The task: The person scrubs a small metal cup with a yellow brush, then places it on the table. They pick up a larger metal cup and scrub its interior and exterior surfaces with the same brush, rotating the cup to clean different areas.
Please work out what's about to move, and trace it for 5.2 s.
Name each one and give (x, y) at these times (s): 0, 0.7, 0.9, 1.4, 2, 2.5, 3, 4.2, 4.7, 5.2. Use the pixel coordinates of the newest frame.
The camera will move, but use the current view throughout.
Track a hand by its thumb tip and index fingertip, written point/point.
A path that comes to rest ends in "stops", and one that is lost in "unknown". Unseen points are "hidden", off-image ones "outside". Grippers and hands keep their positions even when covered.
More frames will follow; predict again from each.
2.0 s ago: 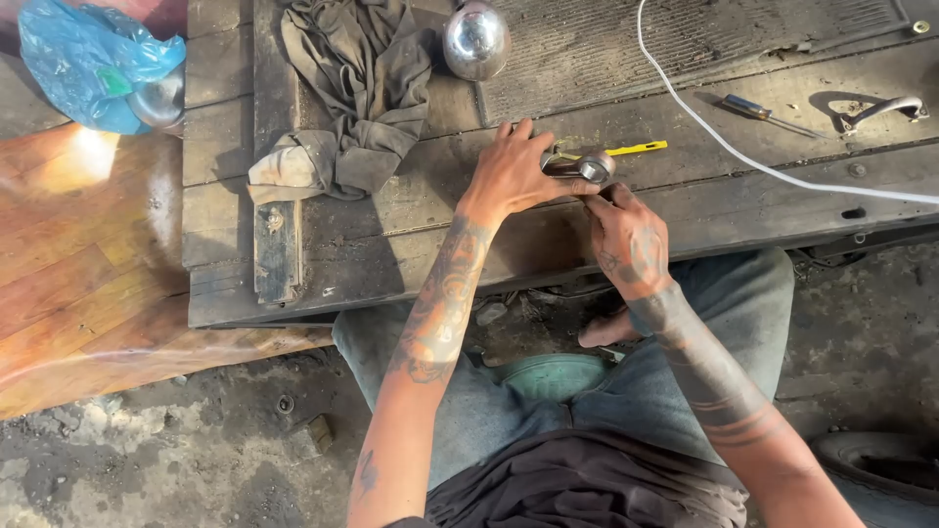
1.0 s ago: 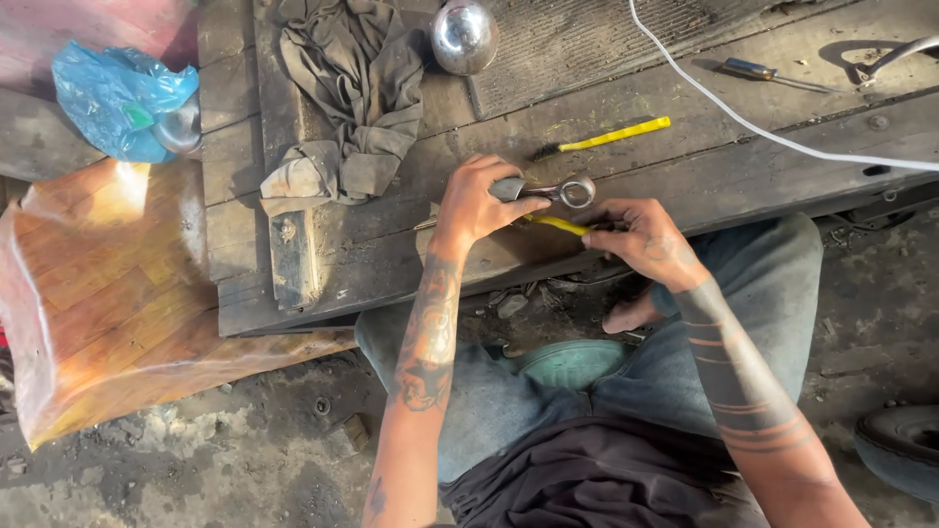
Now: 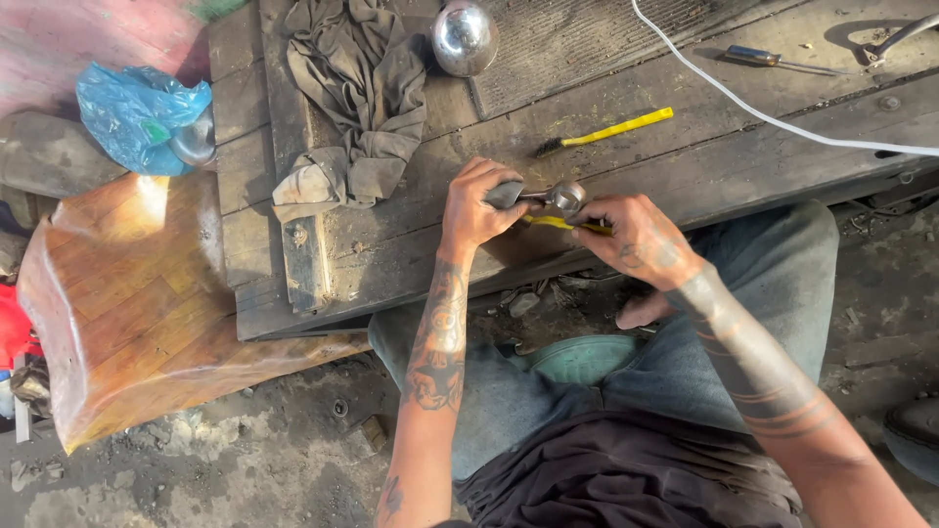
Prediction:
yellow wire brush: (569, 223) (580, 219) (578, 221) (573, 240) (553, 214) (551, 216) (545, 217) (546, 215) (541, 219) (555, 213)
right hand: (574, 232)/(571, 226) (594, 231)/(594, 222) (587, 230)/(587, 223) (583, 240)/(582, 237) (586, 222)/(575, 217) (583, 292)/(566, 213) (602, 309)/(564, 216) (576, 221)/(559, 214) (578, 237)/(559, 222) (600, 287)/(572, 224)

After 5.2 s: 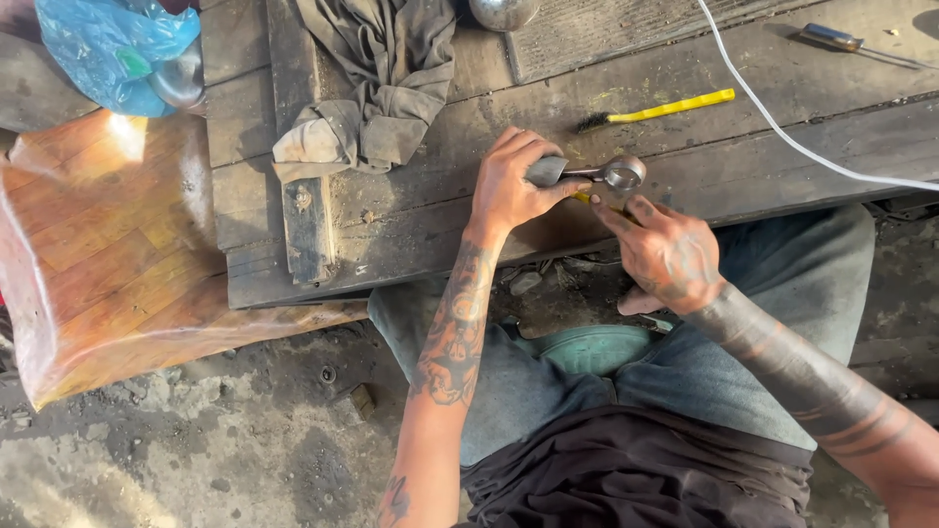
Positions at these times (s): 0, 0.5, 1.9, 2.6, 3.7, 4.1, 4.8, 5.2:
metal piston with connecting rod: (577, 173) (576, 174) (574, 176) (574, 177) (575, 178) (574, 175) (575, 177) (554, 187)
yellow wire brush: (585, 198) (585, 205) (589, 197) (586, 204) (585, 210) (578, 208) (591, 214) (667, 225)
left hand: (586, 186)/(560, 160) (589, 186)/(560, 159) (587, 191)/(560, 161) (582, 185)/(560, 160) (581, 187)/(560, 160) (586, 188)/(559, 158) (583, 188)/(562, 162) (573, 203)/(553, 164)
right hand: (625, 281)/(604, 212) (622, 218)/(601, 206) (628, 309)/(616, 196) (630, 211)/(605, 202) (625, 217)/(604, 208) (618, 224)/(599, 211) (616, 214)/(594, 206) (690, 247)/(679, 227)

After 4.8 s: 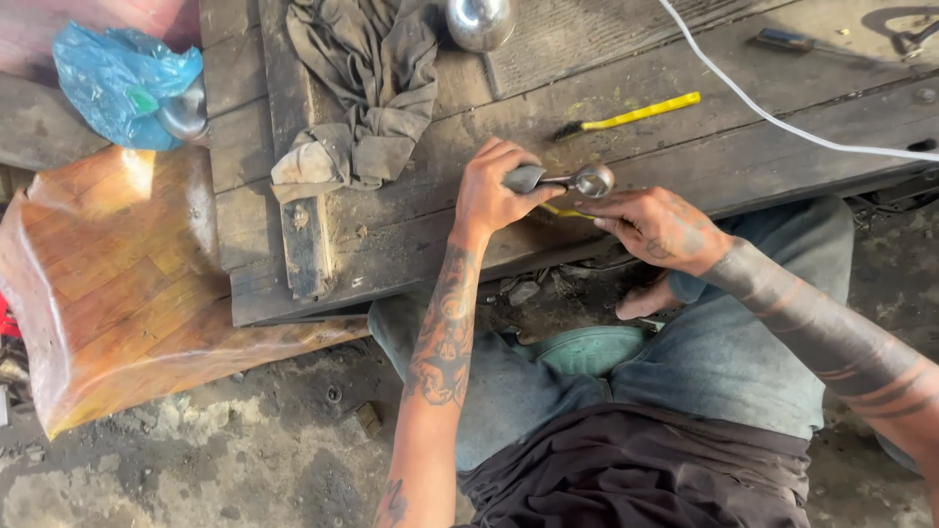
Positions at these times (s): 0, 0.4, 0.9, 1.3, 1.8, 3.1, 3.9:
metal piston with connecting rod: (552, 180) (531, 190) (538, 195) (542, 188) (538, 185) (547, 188) (549, 188)
yellow wire brush: (569, 214) (642, 221) (634, 218) (565, 204) (609, 160) (594, 172) (588, 174)
left hand: (561, 190)/(539, 167) (549, 204)/(529, 170) (552, 209)/(533, 169) (549, 202)/(536, 173) (553, 196)/(534, 170) (559, 202)/(541, 174) (560, 204)/(542, 173)
right hand: (592, 212)/(571, 207) (665, 240)/(653, 222) (649, 226)/(640, 212) (596, 194)/(610, 196) (600, 181)/(582, 163) (587, 189)/(577, 180) (577, 196)/(574, 174)

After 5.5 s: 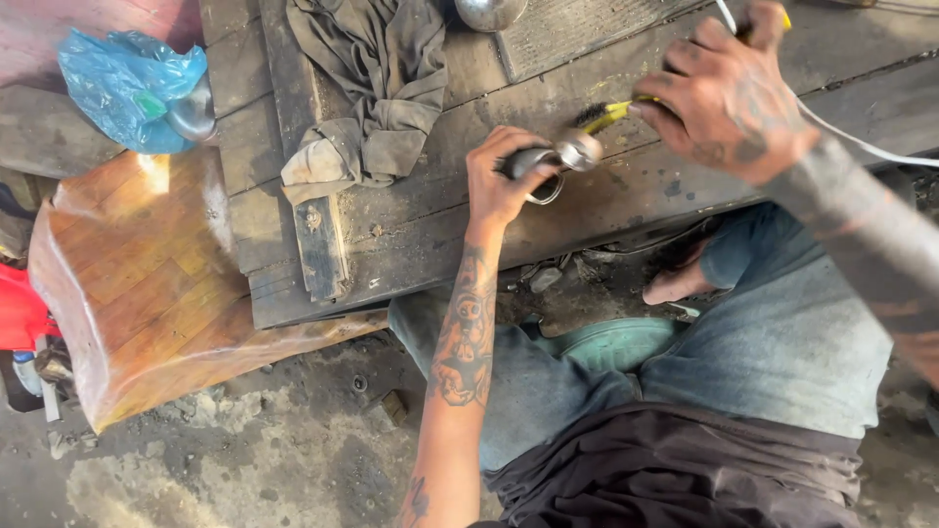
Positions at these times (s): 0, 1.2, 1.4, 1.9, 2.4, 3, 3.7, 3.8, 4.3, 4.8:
metal piston with connecting rod: (546, 164) (505, 182) (520, 189) (521, 157) (514, 161) (507, 154) (574, 130) (577, 128) (584, 117) (585, 117)
yellow wire brush: (646, 100) (513, 140) (528, 157) (555, 139) (567, 148) (582, 131) (702, 108) (700, 106) (634, 125) (636, 126)
left hand: (555, 165)/(549, 147) (477, 115)/(519, 131) (473, 123)/(524, 139) (460, 168)/(495, 111) (474, 153)/(534, 115) (515, 146)/(512, 157) (585, 136)/(547, 142) (588, 134)/(546, 143) (592, 125)/(548, 142) (591, 126)/(543, 141)
right hand: (635, 108)/(647, 93) (520, 222)/(516, 128) (518, 225)/(525, 149) (516, 179)/(564, 134) (527, 172)/(560, 134) (612, 122)/(599, 147) (606, 128)/(619, 129) (595, 128)/(608, 128) (586, 129)/(606, 137) (598, 128)/(604, 139)

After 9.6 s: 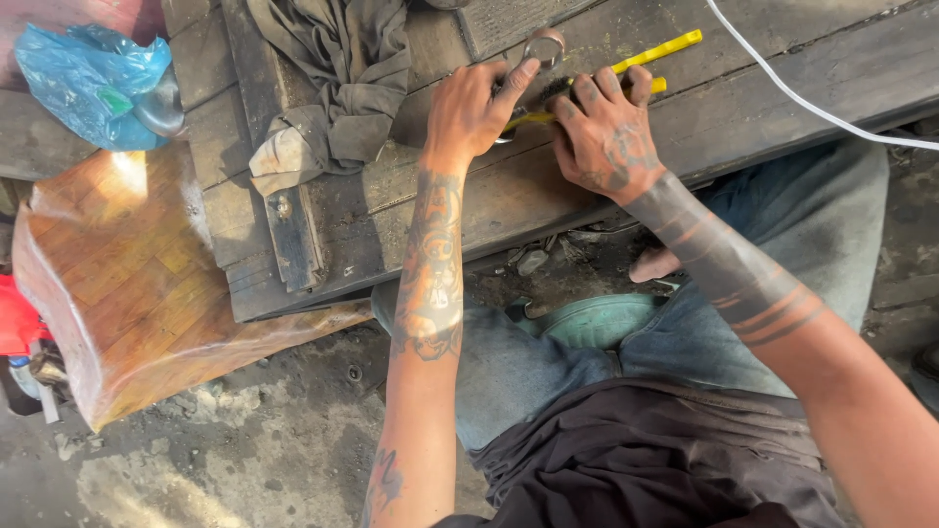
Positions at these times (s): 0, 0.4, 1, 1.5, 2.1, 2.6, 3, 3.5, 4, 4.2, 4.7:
metal piston with connecting rod: (528, 73) (531, 70) (523, 75) (530, 76) (514, 80) (528, 70) (519, 87) (529, 98) (512, 137) (474, 145) (482, 148)
yellow wire brush: (572, 110) (603, 101) (652, 70) (606, 93) (586, 106) (602, 115) (634, 68) (635, 95) (621, 134) (530, 154) (590, 117)
yellow brush with black bristles: (634, 60) (634, 60) (664, 31) outside stops
left hand: (536, 69)/(492, 108) (534, 67)/(493, 107) (534, 69)/(488, 108) (533, 77)/(497, 112) (516, 57)/(528, 53) (532, 72)/(513, 40) (520, 96)/(520, 63) (529, 104)/(519, 63) (510, 148)/(513, 86) (466, 161)/(486, 92) (475, 165)/(486, 92)
right hand: (553, 112)/(559, 111) (558, 129)/(532, 111) (609, 91)/(615, 97) (559, 124)/(542, 123) (609, 103)/(589, 105) (554, 124)/(542, 112) (656, 84)/(665, 94) (555, 128)/(556, 125) (545, 157)/(529, 152) (570, 155)/(546, 157) (532, 153)/(529, 161)

